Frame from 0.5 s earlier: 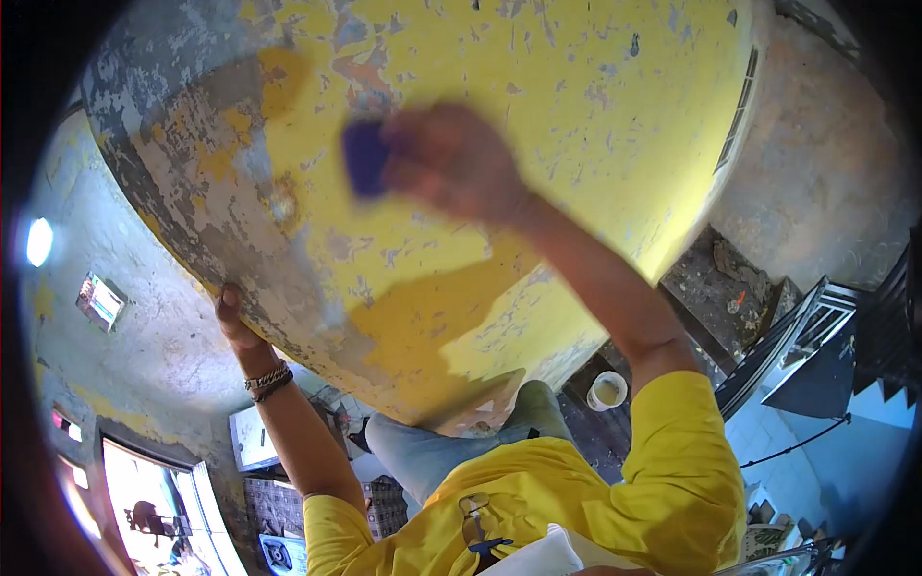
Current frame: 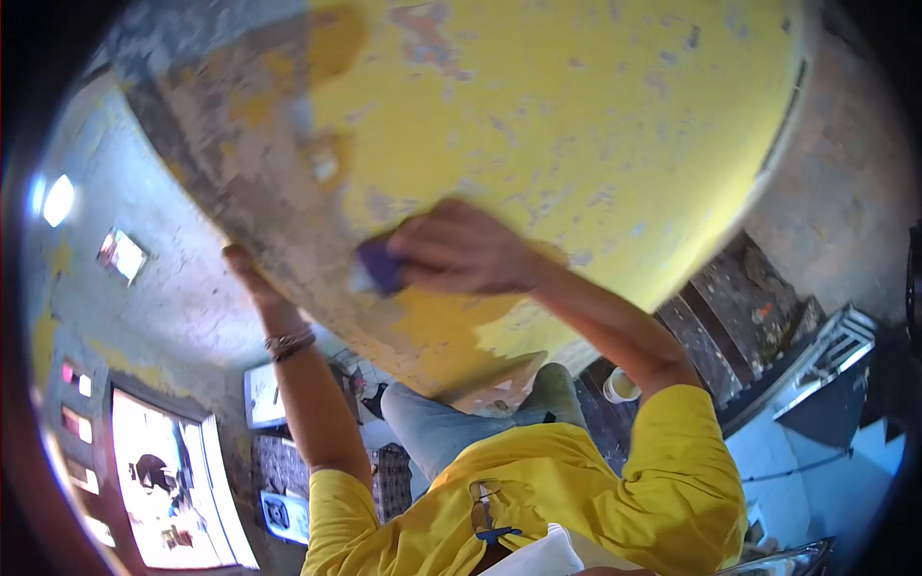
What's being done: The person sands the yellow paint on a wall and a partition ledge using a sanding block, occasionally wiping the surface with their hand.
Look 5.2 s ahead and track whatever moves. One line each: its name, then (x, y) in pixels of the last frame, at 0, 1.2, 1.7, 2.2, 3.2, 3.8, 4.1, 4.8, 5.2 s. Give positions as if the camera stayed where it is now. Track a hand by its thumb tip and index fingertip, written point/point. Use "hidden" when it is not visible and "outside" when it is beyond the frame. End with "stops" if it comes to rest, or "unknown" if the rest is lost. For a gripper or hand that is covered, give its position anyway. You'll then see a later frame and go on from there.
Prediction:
purple sanding block: (385, 264) (245, 104) (298, 221) (366, 377) (343, 363) (350, 337) (334, 324) (345, 334) (325, 311)
left hand: (221, 247)/(250, 203) (359, 337)/(370, 313) (385, 374)/(352, 340) (408, 400)/(370, 373) (358, 386)/(343, 352) (357, 374)/(345, 325) (338, 358)/(331, 307) (350, 369)/(339, 317) (333, 354)/(320, 301)
right hand: (420, 264)/(413, 248) (277, 155)/(221, 131) (330, 275)/(286, 267) (390, 385)/(363, 380) (463, 339)/(446, 298) (434, 251)/(434, 205) stops

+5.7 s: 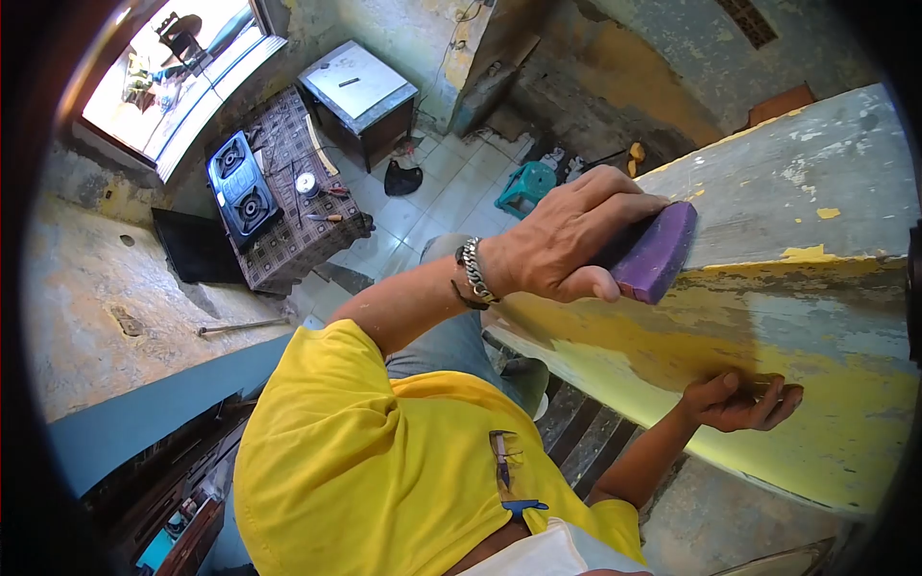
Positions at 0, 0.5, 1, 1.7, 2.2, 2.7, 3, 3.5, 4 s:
purple sanding block: (651, 252) (642, 235) (771, 233) (784, 227) (637, 235) (544, 255) (679, 233) (693, 215) (642, 252)
left hand: (593, 306)/(644, 205) (602, 290)/(627, 201) (725, 336)/(749, 176) (721, 313)/(737, 179) (614, 288)/(633, 209) (541, 275)/(554, 233) (637, 288)/(660, 196) (657, 268)/(670, 187) (604, 304)/(621, 213)

